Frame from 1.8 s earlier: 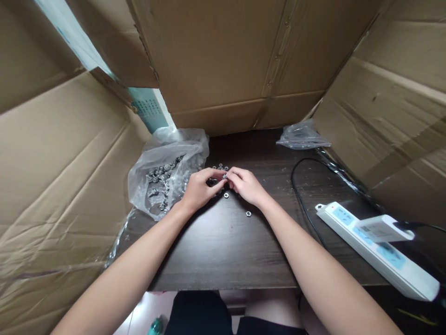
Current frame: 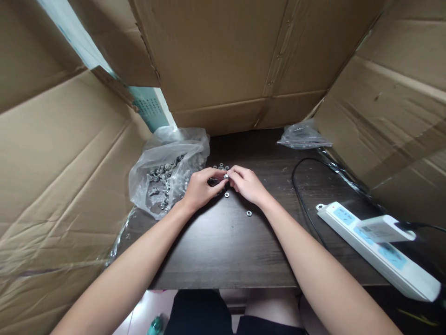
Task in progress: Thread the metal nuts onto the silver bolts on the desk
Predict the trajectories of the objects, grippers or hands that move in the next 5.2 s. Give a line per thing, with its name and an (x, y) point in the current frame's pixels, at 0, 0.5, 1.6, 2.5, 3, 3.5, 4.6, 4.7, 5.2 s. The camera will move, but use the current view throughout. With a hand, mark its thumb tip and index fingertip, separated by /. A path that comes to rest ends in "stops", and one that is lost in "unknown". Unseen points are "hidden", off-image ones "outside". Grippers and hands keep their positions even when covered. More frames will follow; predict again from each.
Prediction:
silver bolt: (226, 177) (226, 176) (224, 177) (224, 175) (150, 189) hidden hidden hidden hidden
metal nut: (227, 176) (227, 175) (226, 176) (226, 175) (151, 189) hidden hidden hidden hidden
left hand: (225, 181)/(228, 175) (224, 180)/(228, 174) (226, 181)/(228, 176) (224, 179)/(227, 173) (158, 190)/(159, 191) (165, 177)/(163, 176) (216, 175)/(219, 174) (221, 179)/(221, 179) (230, 184)/(230, 181)
right hand: (227, 172)/(228, 180) (227, 174)/(228, 179) (226, 173)/(227, 181) (226, 171)/(228, 181) (235, 171)/(235, 175) (230, 174)/(225, 170) (226, 165)/(219, 164) (228, 164)/(221, 163) (243, 167)/(238, 167)

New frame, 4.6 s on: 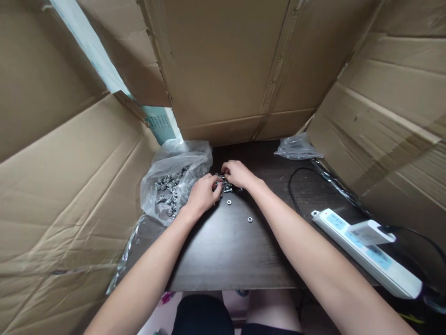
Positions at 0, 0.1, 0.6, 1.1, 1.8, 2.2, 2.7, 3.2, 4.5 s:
metal nut: hidden hidden (242, 175) (237, 180) (234, 178) (233, 180) (234, 180) (237, 178) (231, 175)
left hand: (220, 184)/(223, 183) (225, 188)/(225, 187) (232, 192)/(233, 190) (235, 188)/(232, 185) (234, 183)/(228, 182) (230, 181)/(229, 179) (232, 182)/(230, 179) (233, 181)/(231, 180) (229, 177)/(226, 175)
right hand: (228, 174)/(221, 174) (230, 173)/(224, 173) (244, 177)/(240, 176) (234, 183)/(232, 178) (234, 180)/(232, 176) (232, 183)/(233, 178) (232, 182)/(233, 178) (235, 173)/(234, 182) (242, 169)/(231, 186)

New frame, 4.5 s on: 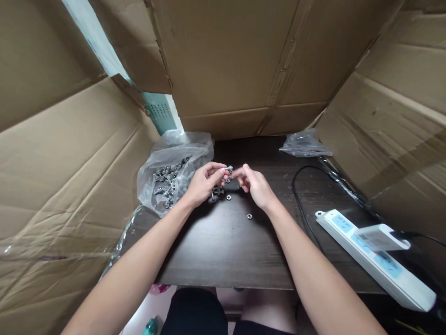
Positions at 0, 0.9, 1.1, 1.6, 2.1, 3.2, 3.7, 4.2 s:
left hand: (228, 170)/(225, 168) (232, 175)/(231, 174) (232, 179)/(233, 176) (230, 179)/(230, 176) (229, 177)/(230, 174) (228, 177)/(229, 174) (229, 178)/(230, 175) (227, 177)/(226, 174)
right hand: (242, 162)/(230, 180) (233, 174)/(233, 176) (233, 174)/(233, 178) (232, 176)/(230, 173) (231, 177)/(228, 176) (232, 177)/(230, 176) (233, 176)/(230, 177) (238, 181)/(228, 173)

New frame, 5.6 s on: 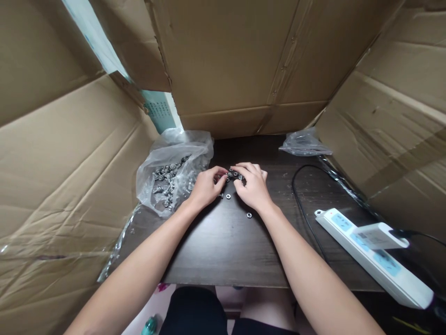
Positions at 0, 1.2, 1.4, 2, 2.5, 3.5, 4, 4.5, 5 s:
silver bolt: (226, 175) (203, 156) (201, 157) (204, 158) (209, 160) (213, 162) (214, 164) (224, 170) (230, 173)
metal nut: hidden hidden hidden hidden hidden hidden (226, 182) (229, 170) (233, 171)
left hand: (226, 176)/(228, 174) (197, 155)/(199, 155) (196, 156)/(198, 155) (200, 158)/(201, 157) (204, 160)/(206, 159) (212, 163)/(211, 163) (212, 163)/(212, 163) (222, 173)/(221, 171) (233, 177)/(227, 176)
right hand: (239, 179)/(230, 171) (206, 170)/(208, 173) (210, 173)/(210, 175) (236, 176)/(231, 174) (227, 180)/(225, 179) (236, 182)/(228, 181) (230, 187)/(227, 184) (227, 173)/(230, 173) (231, 174)/(229, 170)

